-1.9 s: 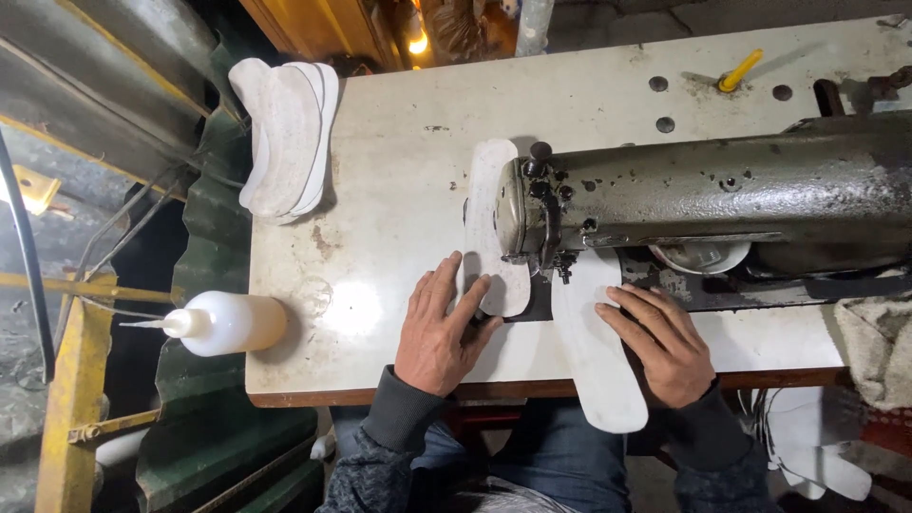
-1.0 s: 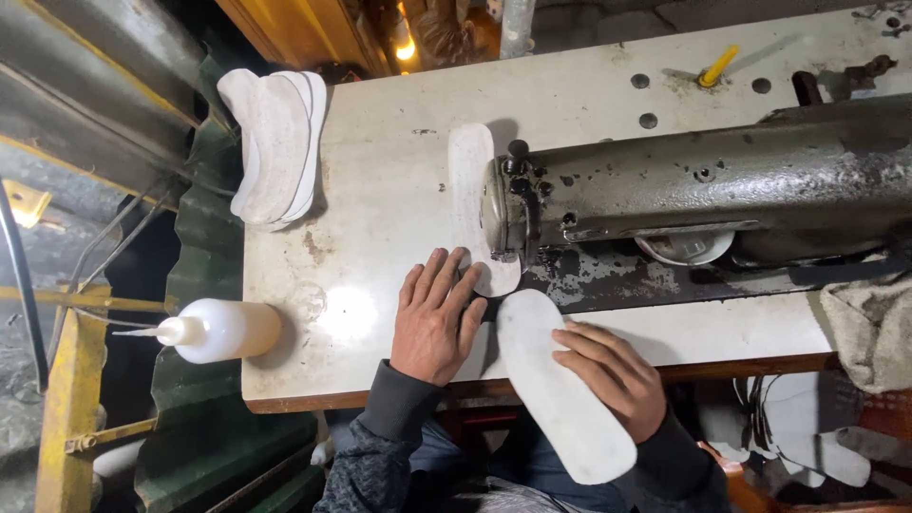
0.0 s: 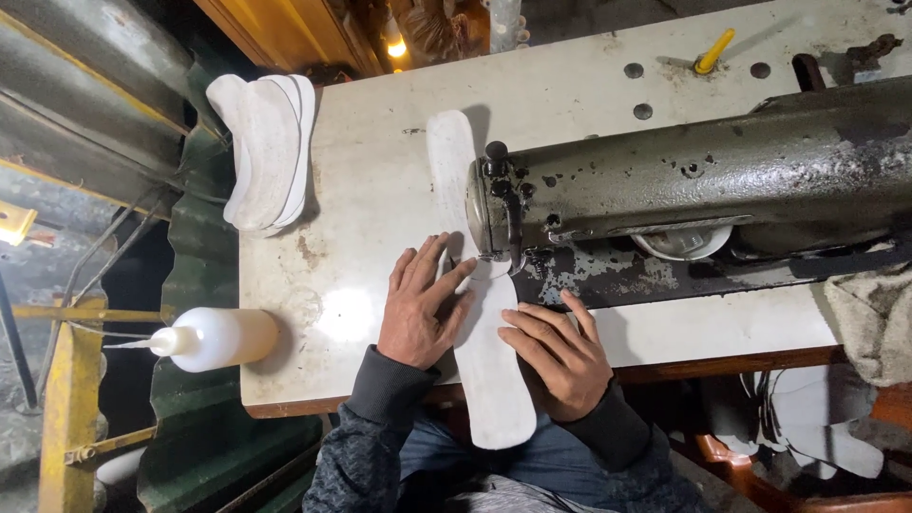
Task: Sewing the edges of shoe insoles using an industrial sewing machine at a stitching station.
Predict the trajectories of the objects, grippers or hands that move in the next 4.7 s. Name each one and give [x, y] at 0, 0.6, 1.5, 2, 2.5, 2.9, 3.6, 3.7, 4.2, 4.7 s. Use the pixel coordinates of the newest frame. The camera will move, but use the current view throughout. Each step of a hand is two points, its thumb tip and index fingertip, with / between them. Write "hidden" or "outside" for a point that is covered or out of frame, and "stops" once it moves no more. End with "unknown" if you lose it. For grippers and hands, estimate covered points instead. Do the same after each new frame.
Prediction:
white shoe insole: [457, 194] [449, 188] [435, 163] [424, 183] [416, 191] [401, 202] [273, 156] stops
white shoe insole: [492, 359] [488, 355] [476, 348] [479, 338] [476, 327] [481, 317] [480, 307] [485, 307] [488, 299] [479, 286]
left hand: [468, 293]/[473, 263] [470, 283]/[467, 249] [467, 256]/[456, 222] [412, 239]/[382, 228] [408, 253]/[390, 229] [381, 250]/[373, 215] [439, 324]/[417, 279] [490, 390]/[466, 312] [520, 400]/[504, 344] [533, 381]/[515, 335]
right hand: [514, 347]/[500, 330] [521, 345]/[500, 327] [504, 337]/[492, 318] [514, 332]/[497, 309] [508, 339]/[494, 308] [513, 340]/[494, 309] [518, 338]/[500, 309] [518, 336]/[503, 307] [528, 322]/[511, 301] [536, 311]/[523, 294]

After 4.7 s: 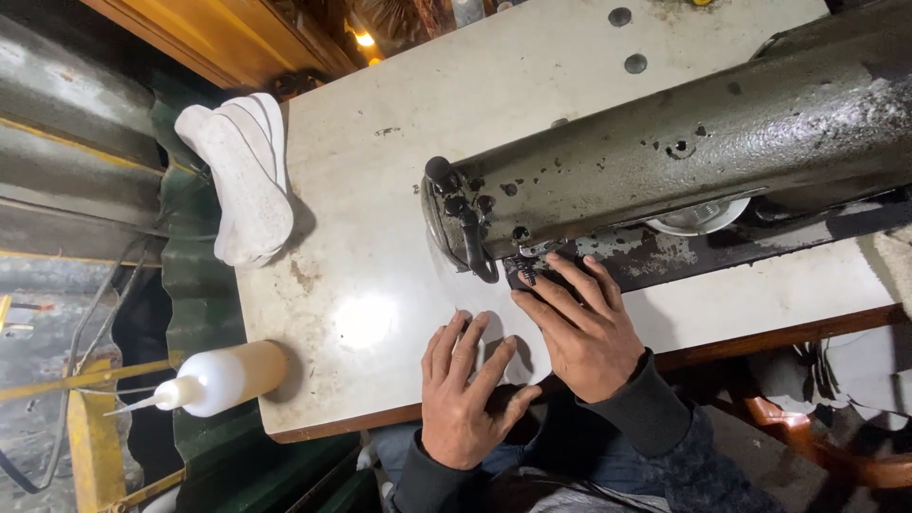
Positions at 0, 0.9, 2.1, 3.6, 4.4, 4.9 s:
white shoe insole: [469, 292] [472, 281] [478, 237] [469, 203] [452, 197] [430, 200]
left hand: [539, 388]/[514, 340] [539, 362]/[507, 322] [498, 335]/[486, 305] [483, 300]/[469, 275] [485, 292]/[467, 272] [483, 292]/[471, 271]
right hand: [534, 311]/[517, 295] [539, 314]/[522, 292] [540, 319]/[518, 297] [513, 333]/[507, 290] [499, 323]/[504, 282] [499, 324]/[504, 281]

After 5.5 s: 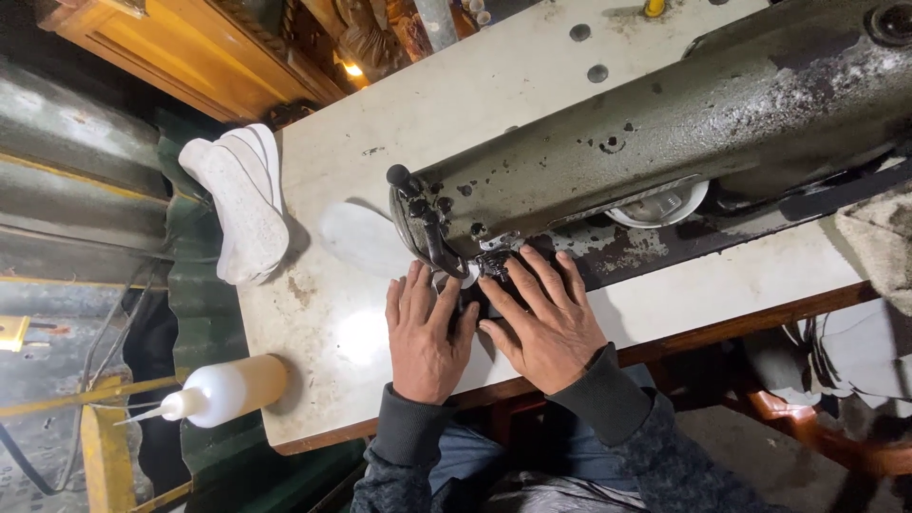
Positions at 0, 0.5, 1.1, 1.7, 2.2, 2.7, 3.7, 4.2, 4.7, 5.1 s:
white shoe insole: [390, 248] [389, 283] [403, 330] [432, 340] [466, 341] [476, 332] [472, 308] [465, 298] [463, 290] [459, 285]
left hand: [475, 304]/[461, 276] [475, 307]/[452, 278] [472, 309]/[461, 284] [466, 371]/[436, 328] [490, 438]/[468, 398] [493, 423]/[478, 384] [480, 402]/[465, 362] [469, 389]/[457, 355] [463, 377]/[455, 342] [466, 371]/[459, 335]
right hand: [482, 323]/[484, 283] [484, 322]/[483, 282] [490, 319]/[484, 282] [488, 320]/[486, 280] [502, 315]/[489, 282] [517, 307]/[494, 285] [519, 306]/[496, 283] [522, 309]/[496, 288] [517, 311]/[496, 287] [514, 311]/[496, 288]

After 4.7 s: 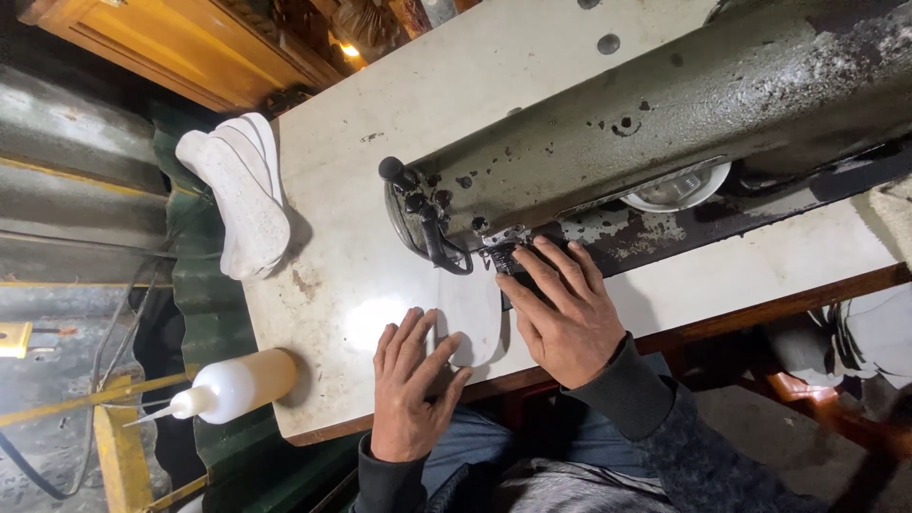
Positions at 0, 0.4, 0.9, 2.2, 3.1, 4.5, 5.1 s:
white shoe insole: [465, 281] [461, 275] [455, 266] [433, 225] [416, 216] [391, 273] [411, 323]
left hand: [468, 369]/[458, 334] [470, 363]/[462, 327] [462, 345]/[456, 319] [464, 312]/[460, 291] [461, 296]/[459, 275] [471, 292]/[461, 271] [480, 299]/[470, 273]
right hand: [521, 301]/[499, 277] [519, 301]/[499, 278] [512, 304]/[498, 278] [498, 310]/[490, 279] [493, 313]/[491, 276] [496, 316]/[487, 270] [504, 313]/[489, 269]

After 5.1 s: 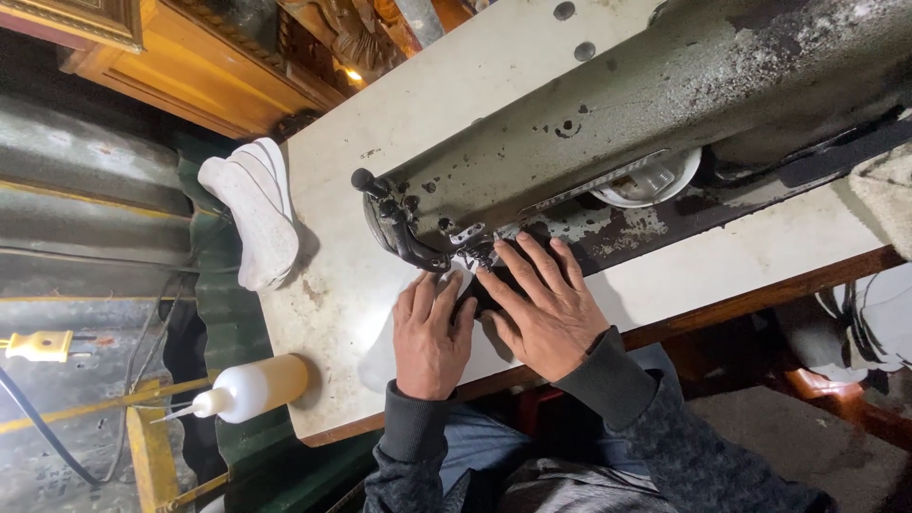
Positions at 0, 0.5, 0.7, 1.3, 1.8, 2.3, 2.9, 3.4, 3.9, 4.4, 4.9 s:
white shoe insole: [408, 325] [444, 325] [455, 316] [471, 316] [463, 303] [458, 294] [454, 283] [455, 266] [455, 245] [451, 224] [447, 204]
left hand: [472, 300]/[462, 276] [487, 341]/[467, 301] [497, 362]/[483, 325] [509, 394]/[491, 355] [507, 392]/[482, 343] [514, 371]/[490, 334] [516, 351]/[485, 322] [499, 335]/[475, 310] [492, 315]/[460, 291] [467, 300]/[453, 278] [456, 289]/[446, 270]
right hand: [496, 312]/[478, 271] [493, 309]/[483, 269] [501, 306]/[488, 273] [502, 303]/[485, 272] [503, 303]/[483, 272] [517, 297]/[485, 274] [515, 298]/[492, 272] [512, 295]/[499, 270] [495, 300]/[494, 275] [493, 302]/[491, 274] [489, 306]/[483, 270]

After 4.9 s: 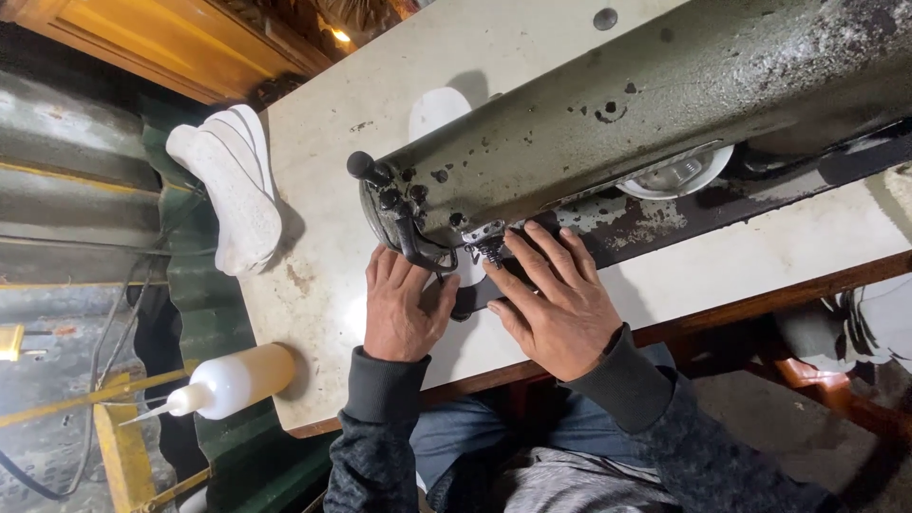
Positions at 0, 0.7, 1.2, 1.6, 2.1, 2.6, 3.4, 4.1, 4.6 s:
white shoe insole: [447, 188] [422, 181] [386, 214] [380, 255] [393, 317] [448, 330] [467, 318] [423, 309] [447, 352]
left hand: [454, 279]/[444, 259] [454, 267]/[441, 245] [459, 277]/[443, 272] [464, 286]/[454, 269] [480, 293]/[470, 271] [496, 330]/[467, 289] [523, 400]/[505, 357] [423, 357]/[415, 324] [458, 448]/[428, 387]
right hand: [491, 302]/[486, 263] [485, 304]/[483, 262] [484, 304]/[482, 262] [486, 304]/[482, 263] [500, 302]/[482, 265] [502, 298]/[486, 267] [511, 296]/[488, 266] [514, 299]/[492, 269] [498, 346]/[466, 325]

